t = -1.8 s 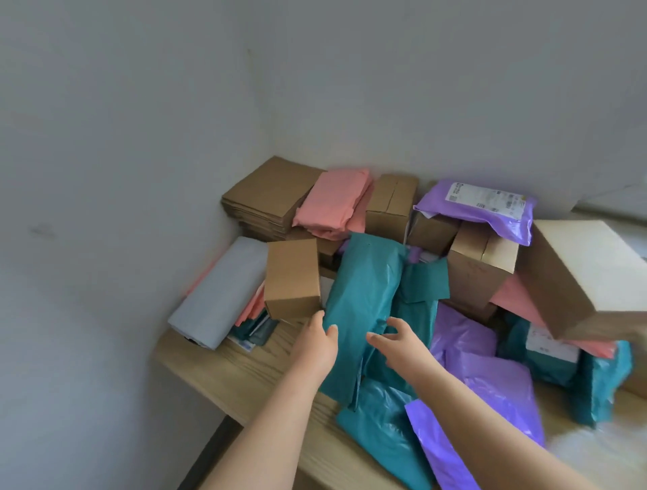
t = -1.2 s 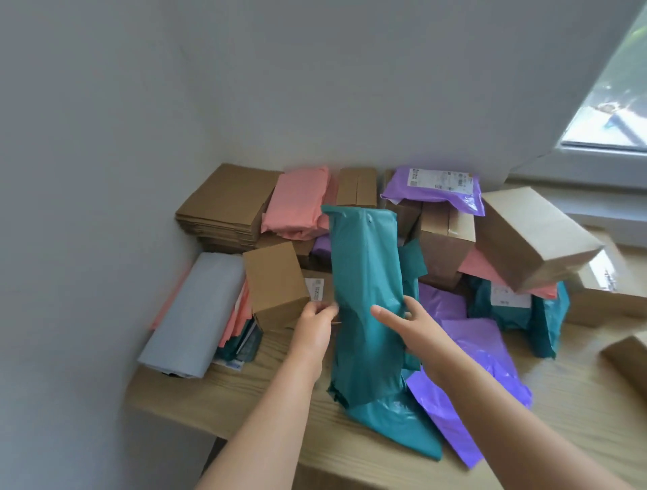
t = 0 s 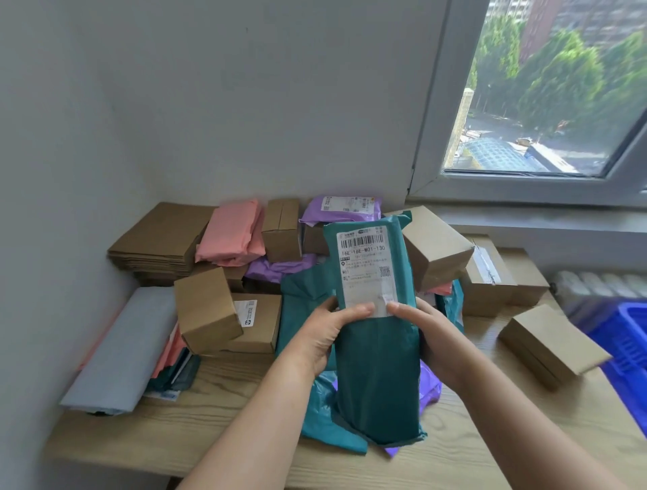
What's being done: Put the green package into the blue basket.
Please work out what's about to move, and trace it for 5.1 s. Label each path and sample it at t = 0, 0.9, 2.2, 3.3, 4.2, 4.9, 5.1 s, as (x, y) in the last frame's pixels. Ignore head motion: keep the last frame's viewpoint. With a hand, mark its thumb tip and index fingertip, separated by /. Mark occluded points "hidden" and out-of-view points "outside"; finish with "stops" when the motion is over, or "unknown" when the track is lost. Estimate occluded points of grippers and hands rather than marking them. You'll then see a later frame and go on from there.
long green mailer package: (375, 328) (382, 350) (543, 440) outside outside outside outside
left hand: (379, 312)/(367, 300) (379, 298)/(376, 294) (532, 373)/(526, 379) outside outside outside outside
right hand: (387, 306)/(380, 299) (400, 316)/(383, 301) (565, 413)/(549, 398) outside outside outside outside

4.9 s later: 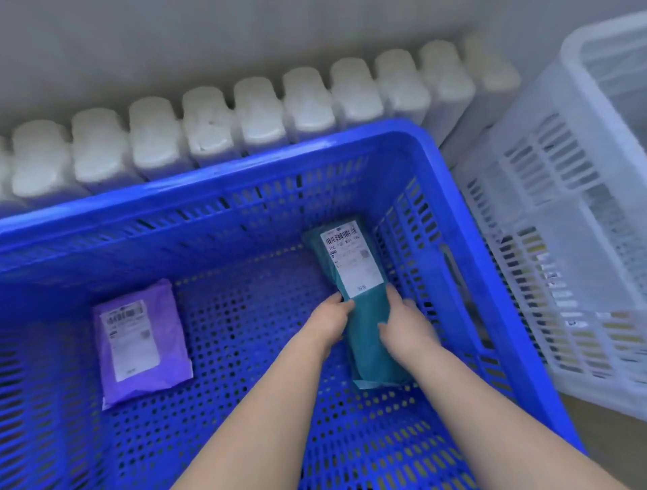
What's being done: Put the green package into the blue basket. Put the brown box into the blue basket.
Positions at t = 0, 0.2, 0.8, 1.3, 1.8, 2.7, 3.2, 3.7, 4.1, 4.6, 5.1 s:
long green mailer package: (362, 301) (362, 301) (359, 304) (352, 312) (361, 299) (370, 297) (365, 304) (365, 304) hidden hidden hidden
left hand: (354, 305)/(363, 296) (353, 295)/(340, 270) (333, 311)/(320, 290) (302, 329)/(301, 292) (345, 272)/(346, 242) (348, 270)/(353, 239) (286, 347)/(277, 305) outside unknown
right hand: (384, 322)/(388, 281) (383, 326)/(374, 284) (380, 336)/(381, 302) (355, 356)/(372, 300) (360, 346)/(369, 281) (365, 337)/(372, 282) (341, 352)/(344, 297) outside unknown

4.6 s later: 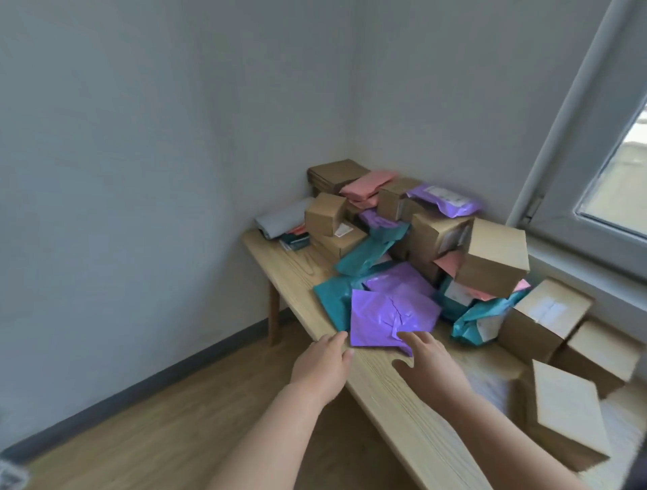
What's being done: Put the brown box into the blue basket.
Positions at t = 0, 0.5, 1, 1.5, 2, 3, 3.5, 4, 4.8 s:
small brown cardboard box: (325, 214) (325, 214) (325, 214) (326, 212) (326, 203) (338, 207) (337, 202) (339, 203) (403, 315)
left hand: (353, 345)/(347, 328) (301, 250)/(300, 245) (292, 207)/(295, 208) (311, 207)/(314, 213) (315, 186)/(322, 197) (330, 190)/(335, 200) (327, 187)/(337, 188) (328, 186)/(339, 188) (397, 278)/(412, 299)
right hand: (395, 359)/(398, 330) (336, 260)/(343, 245) (311, 218)/(323, 211) (325, 204)/(343, 203) (328, 203)/(338, 209) (345, 208)/(345, 211) (333, 198)/(348, 199) (333, 197)/(350, 198) (396, 306)/(412, 328)

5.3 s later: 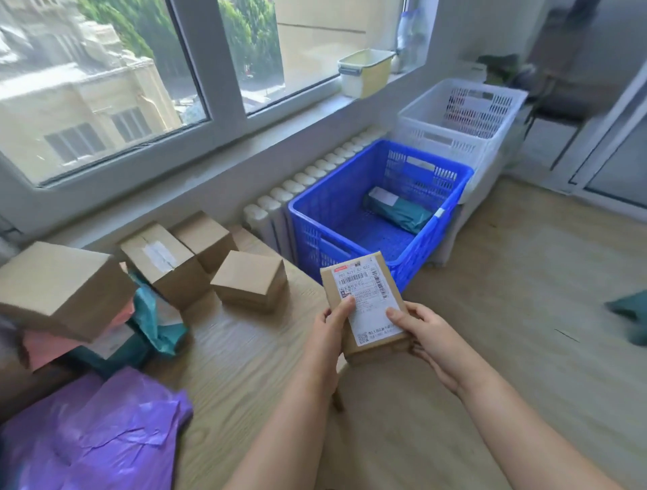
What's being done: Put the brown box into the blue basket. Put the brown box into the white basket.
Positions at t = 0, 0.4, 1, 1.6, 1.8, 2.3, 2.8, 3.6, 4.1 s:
small brown cardboard box: (366, 306) (385, 223) (374, 194) (366, 251) (370, 270) (363, 277) (362, 280) (377, 238) hidden
left hand: (355, 301)/(358, 300) (378, 220)/(375, 231) (367, 186)/(364, 204) (366, 250)/(361, 266) (372, 269)/(368, 284) (364, 273)/(351, 276) (370, 276)/(352, 275) (333, 219)/(323, 214) (272, 300)/(250, 297)
right hand: (386, 311)/(385, 306) (398, 219)/(399, 227) (381, 190)/(379, 198) (377, 242)/(372, 243) (379, 256)/(376, 255) (373, 268)/(369, 270) (371, 268)/(366, 269) (350, 210)/(348, 213) (283, 235)/(278, 239)

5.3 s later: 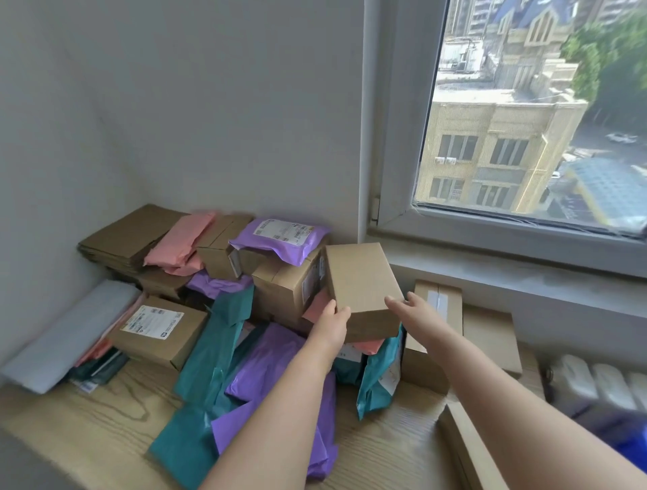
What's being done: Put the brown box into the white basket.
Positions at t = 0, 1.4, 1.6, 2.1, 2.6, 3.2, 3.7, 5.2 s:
larger brown cardboard box: (362, 289) (370, 316) (382, 323) (363, 333) (371, 326) (366, 339) (380, 318) (384, 358)
left hand: (344, 307)/(336, 299) (322, 330)/(345, 346) (341, 322)/(351, 319) (322, 320)/(350, 337) (326, 320)/(355, 332) (327, 298)/(318, 291) (340, 304)/(333, 319) (357, 332)/(366, 318)
right hand: (387, 296)/(402, 295) (371, 340)/(377, 327) (376, 347)/(393, 326) (403, 343)/(407, 327) (394, 352)/(392, 330) (396, 349)/(413, 326) (406, 341)/(427, 337) (423, 342)/(409, 328)

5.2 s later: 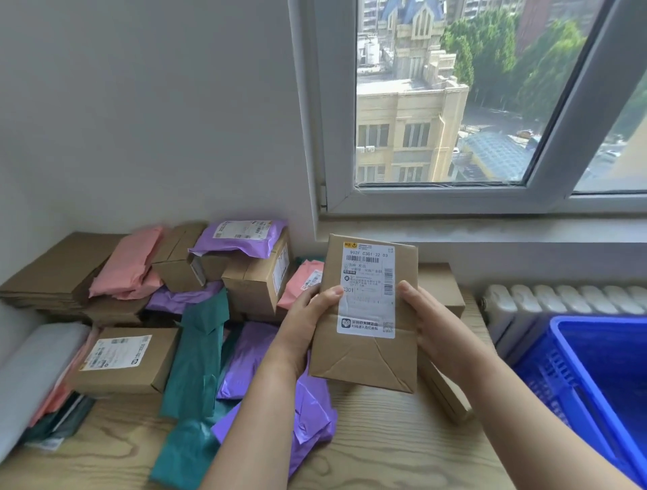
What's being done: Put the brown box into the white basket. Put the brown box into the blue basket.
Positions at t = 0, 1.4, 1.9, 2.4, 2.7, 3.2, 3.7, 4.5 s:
larger brown cardboard box: (366, 312) outside outside outside outside outside outside outside
left hand: (343, 291)/(345, 282) outside outside outside outside outside outside outside
right hand: (396, 286)/(382, 281) outside outside outside outside outside outside outside

